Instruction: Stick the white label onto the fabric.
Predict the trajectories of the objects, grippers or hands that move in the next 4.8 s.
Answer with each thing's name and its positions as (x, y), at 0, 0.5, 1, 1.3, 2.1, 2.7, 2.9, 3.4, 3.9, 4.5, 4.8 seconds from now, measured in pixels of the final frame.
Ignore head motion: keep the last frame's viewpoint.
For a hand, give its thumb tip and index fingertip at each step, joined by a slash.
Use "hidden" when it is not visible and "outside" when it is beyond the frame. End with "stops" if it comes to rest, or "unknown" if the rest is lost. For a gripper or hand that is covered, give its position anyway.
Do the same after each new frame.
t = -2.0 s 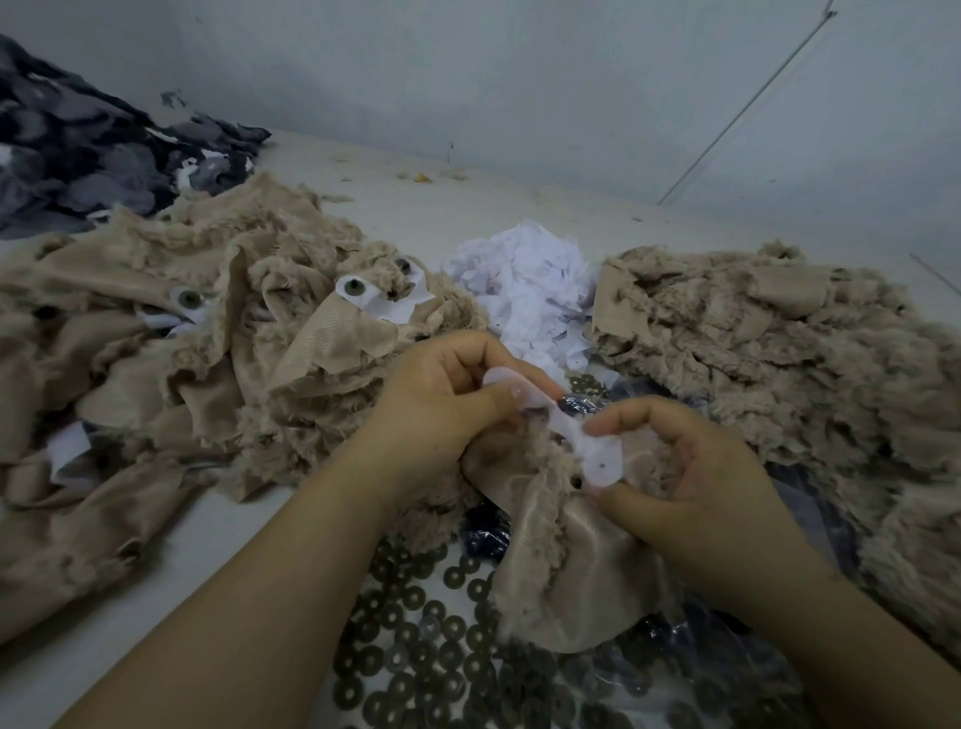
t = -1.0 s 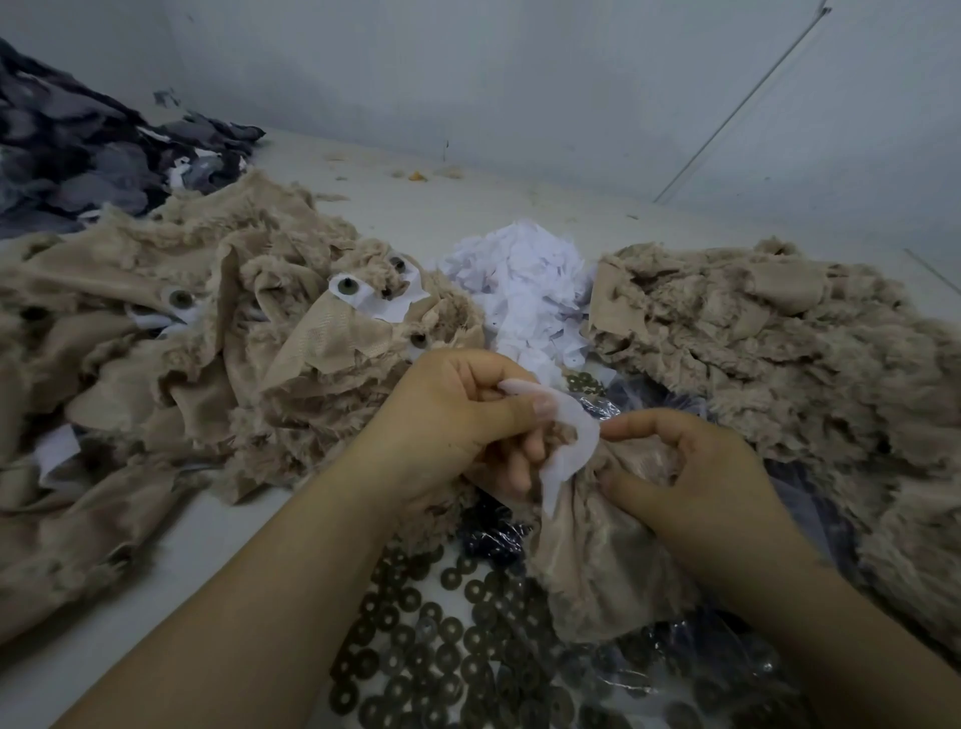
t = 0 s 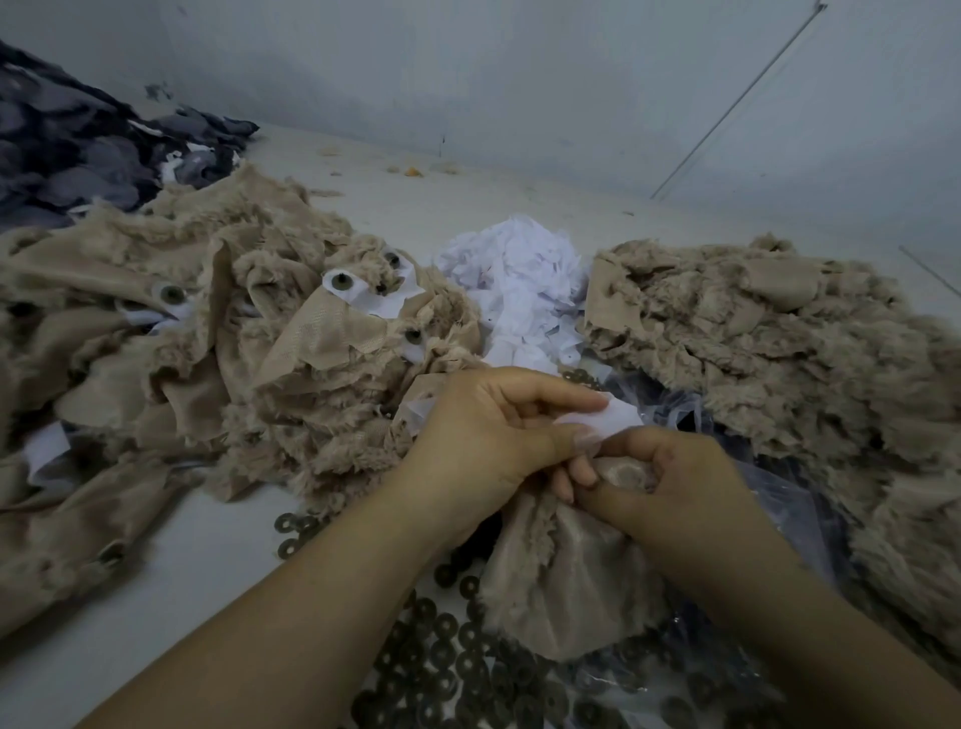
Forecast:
white fabric label strip: (604, 421) (635, 441) (608, 427) (608, 430) (600, 427) (589, 433) (587, 435) (585, 443) (601, 441) stops
tan plush fabric piece: (574, 559) (575, 554) (586, 548) (586, 549) (588, 542) (583, 545) (583, 545) (576, 546) (577, 554) (566, 529) (568, 528)
left hand: (588, 434)/(603, 403) (605, 457)/(591, 457) (576, 465)/(572, 471) (577, 470)/(563, 475) (579, 470)/(566, 468) (551, 477)/(559, 483) (551, 475)/(559, 480) (552, 474)/(559, 483) (586, 472)/(578, 470) (466, 584)/(450, 570) (463, 586)/(433, 543)
right hand: (563, 480)/(568, 467) (572, 461)/(572, 429) (566, 465)/(577, 444) (573, 464)/(575, 432) (583, 446)/(589, 410) (578, 456)/(587, 420) (579, 457)/(588, 421) (577, 464)/(578, 429) (575, 467)/(607, 393) (571, 464)/(597, 412) (575, 464)/(593, 418)

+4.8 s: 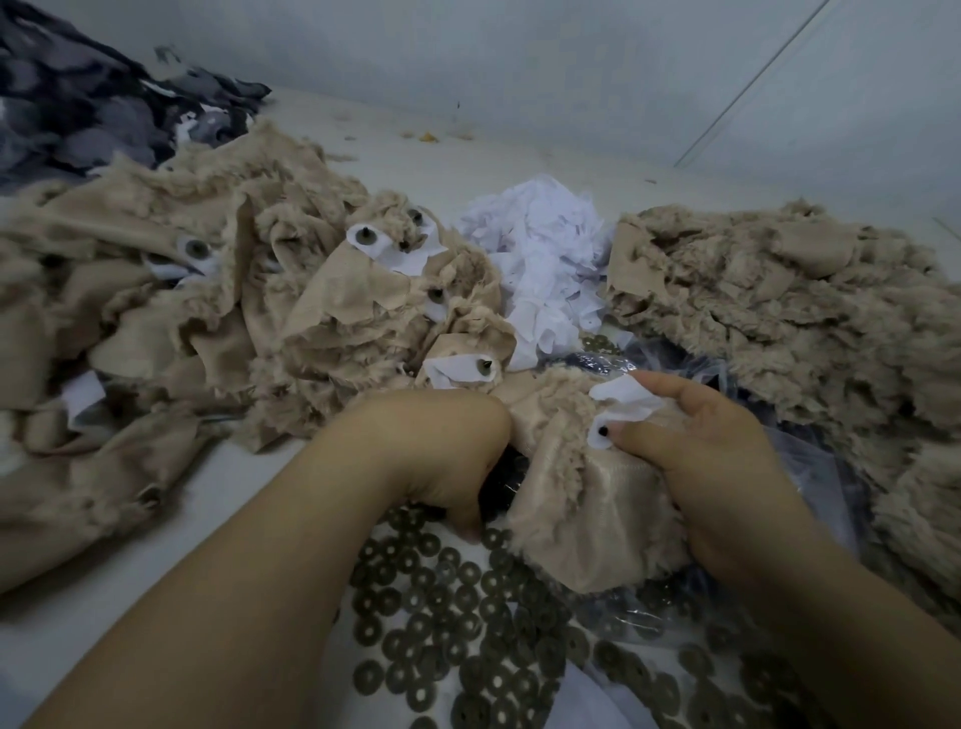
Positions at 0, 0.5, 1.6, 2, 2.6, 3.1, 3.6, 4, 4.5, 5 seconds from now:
white fabric label strip: (620, 403) (617, 405) (621, 387) (626, 397) (619, 370) (604, 379) (606, 486) (559, 514) (538, 519) (530, 502)
tan plush fabric piece: (589, 486) (587, 487) (604, 505) (605, 509) (597, 489) (599, 495) (619, 501) (621, 469) (615, 478) (609, 470)
left hand: (485, 538)/(458, 495) (482, 485)/(482, 482) (613, 437)/(600, 441) (620, 439)/(595, 445) (617, 381)/(576, 378) (592, 379)/(581, 355) (638, 426)/(640, 367) (627, 410)/(613, 345) (632, 368)/(580, 409) (602, 365)/(584, 400)
right hand: (597, 424)/(616, 379) (595, 426)/(617, 382) (599, 410)/(616, 378) (606, 421)/(620, 372) (608, 401)/(601, 372) (633, 382)/(615, 385) (625, 388)/(591, 395) (657, 372)/(582, 371) (628, 377)/(569, 378) (632, 397)/(582, 372)

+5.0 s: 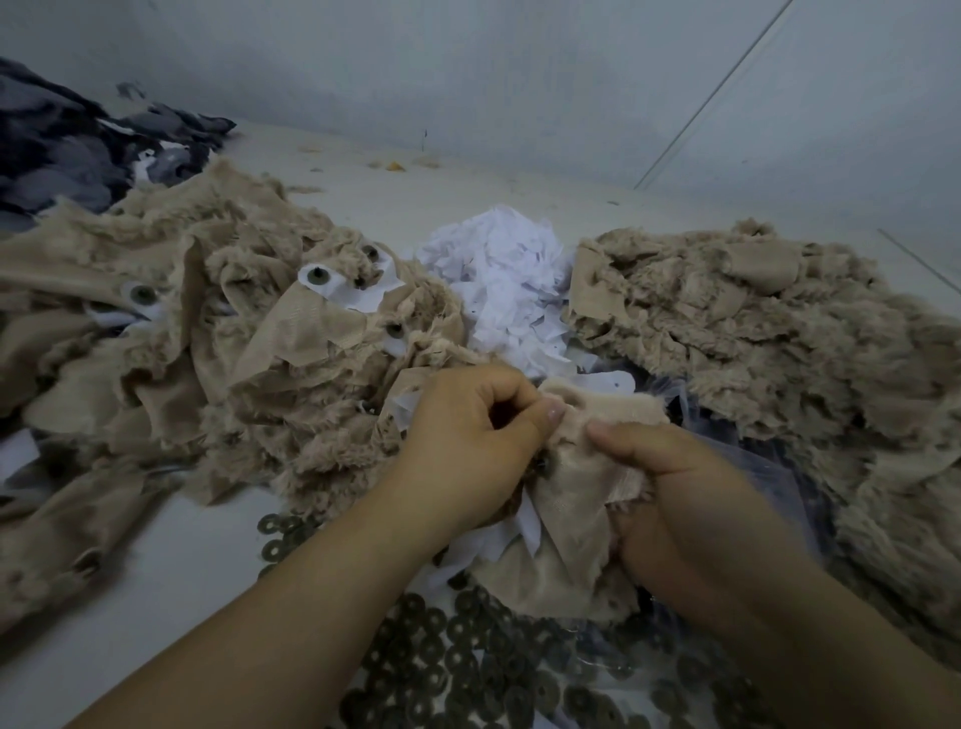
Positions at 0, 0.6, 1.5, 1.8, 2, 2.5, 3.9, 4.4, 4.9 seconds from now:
white fabric label strip: (493, 541) (500, 535) (558, 425) (593, 430) (584, 452) (558, 476) (570, 460) (577, 459) (573, 443)
tan plush fabric piece: (571, 504) (572, 506) (588, 475) (578, 492) (573, 499) (575, 501) (571, 503) (573, 500) (569, 495)
left hand: (559, 396)/(543, 432) (549, 395)/(527, 440) (535, 489)/(557, 453) (557, 443)/(589, 428) (571, 438)/(593, 423) (591, 443)/(572, 394) (580, 405)/(552, 422) (554, 394)/(556, 413) (560, 389)/(563, 413)
right hand: (588, 429)/(541, 403) (595, 405)/(535, 411) (630, 392)/(574, 393) (620, 394)/(569, 401) (608, 402)/(565, 394) (596, 413)/(552, 401) (588, 405)/(545, 379) (589, 402)/(544, 379) (592, 398)/(535, 386)

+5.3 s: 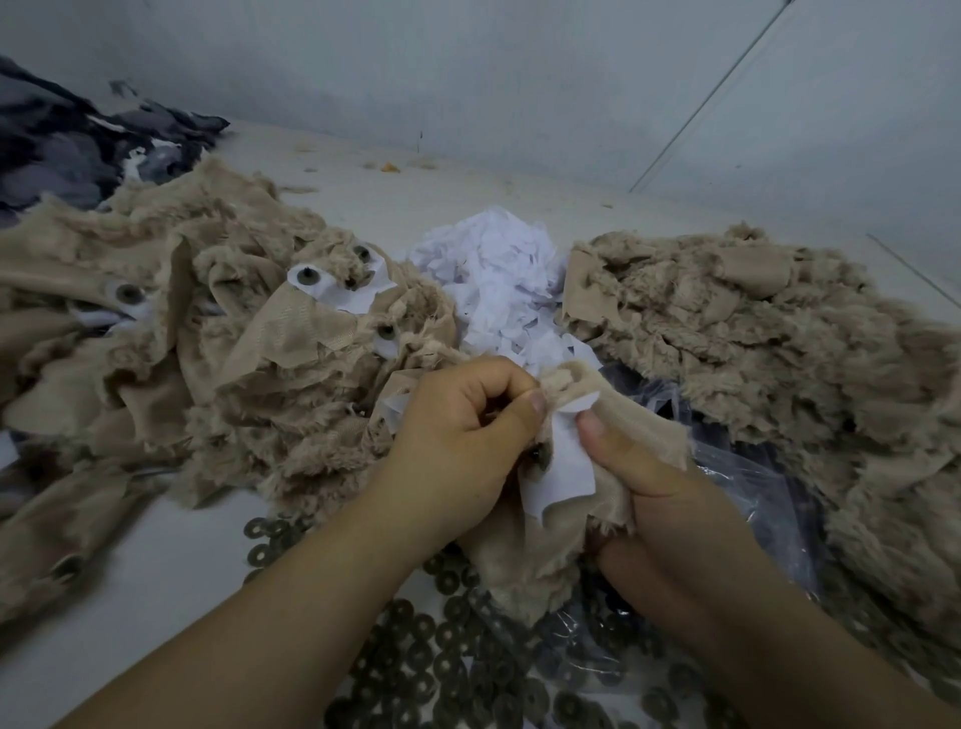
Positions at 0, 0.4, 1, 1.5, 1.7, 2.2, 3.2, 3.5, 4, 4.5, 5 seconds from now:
white fabric label strip: (565, 461) (560, 476) (557, 482) (560, 496) (558, 497) (560, 492) (574, 491) (580, 498) (577, 496) (561, 493) (547, 471)
tan plush fabric piece: (562, 505) (563, 496) (566, 480) (565, 489) (568, 490) (560, 505) (567, 505) (564, 505) (561, 508) (552, 516) (549, 511)
left hand: (540, 392)/(542, 427) (559, 384)/(549, 435) (544, 390)/(530, 444) (549, 407)/(540, 458) (554, 413)/(546, 460) (580, 402)/(545, 450) (554, 402)/(555, 441) (555, 404)/(553, 445) (547, 399)/(539, 442) (569, 421)/(584, 412) (552, 410)/(557, 408)
right hand: (581, 411)/(533, 390) (572, 419)/(531, 393) (565, 427)/(525, 399) (566, 431)/(555, 423) (567, 435)/(549, 423) (575, 429)/(547, 440) (576, 426)/(533, 408) (578, 427)/(532, 407) (580, 426)/(526, 407) (572, 426)/(528, 414) (584, 422)/(530, 406)

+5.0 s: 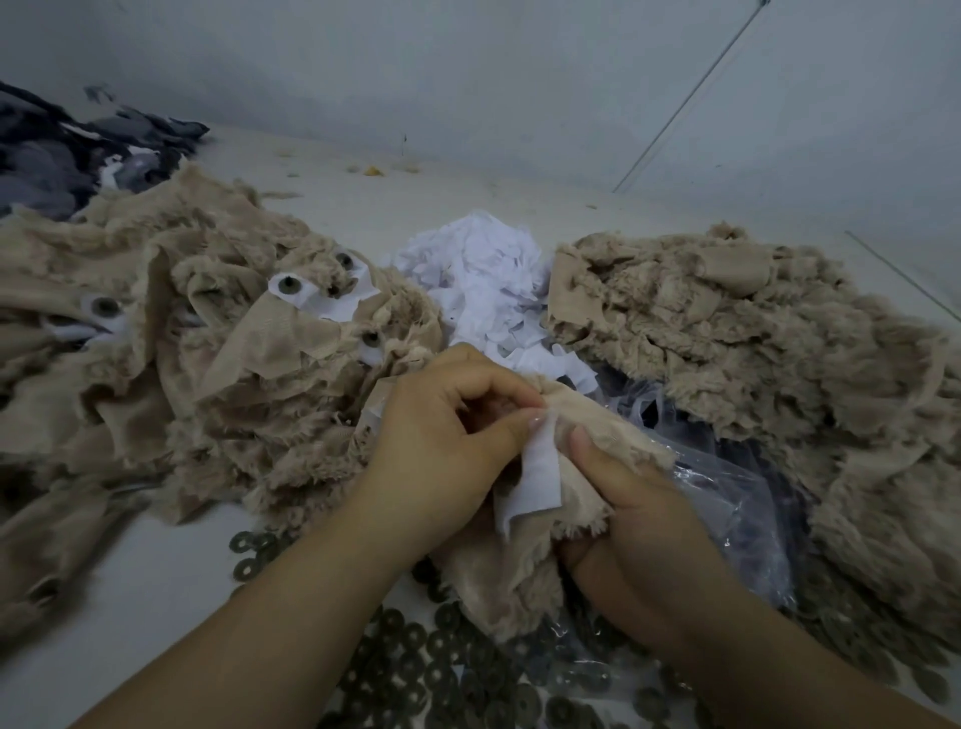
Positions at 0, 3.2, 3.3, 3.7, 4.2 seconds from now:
white fabric label strip: (535, 475) (507, 447) (507, 444) (510, 447) (527, 463)
tan plush fabric piece: (538, 516) (534, 487) (537, 488) (536, 489) (548, 500)
left hand: (538, 414)/(542, 412) (525, 394)/(521, 414) (523, 393)/(519, 413) (528, 394)/(524, 414) (546, 410)/(538, 427)

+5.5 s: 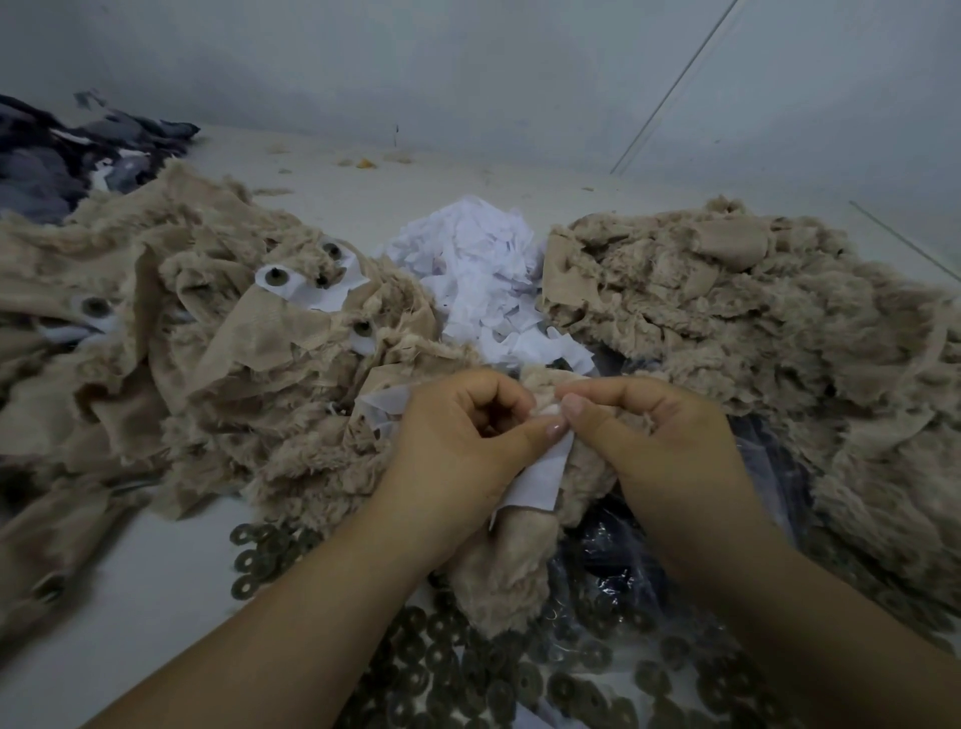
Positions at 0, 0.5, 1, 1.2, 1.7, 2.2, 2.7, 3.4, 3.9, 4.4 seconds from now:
white fabric label strip: (541, 469) (554, 472) (543, 473) (542, 474) (552, 469) (558, 475) (554, 487) (548, 489) (566, 527) (557, 530)
tan plush fabric piece: (526, 516) (533, 526) (529, 525) (529, 526) (533, 524) (535, 526) (528, 532) (521, 531) (538, 460) (542, 458)
left hand: (563, 421)/(539, 424) (548, 420)/(547, 433) (540, 414)/(540, 434) (540, 413)/(544, 432) (550, 416)/(543, 433) (551, 420)/(559, 417) (556, 428)/(565, 421) (558, 426)/(559, 421) (573, 687)/(562, 687) (505, 646)/(517, 649)
right hand: (556, 403)/(554, 400) (565, 403)/(567, 397) (560, 411)/(558, 394) (564, 412)/(560, 388) (569, 407)/(570, 393) (559, 409)/(555, 399) (561, 422)/(559, 412) (561, 421)/(561, 402) (576, 462)/(574, 448) (568, 463)/(573, 456)

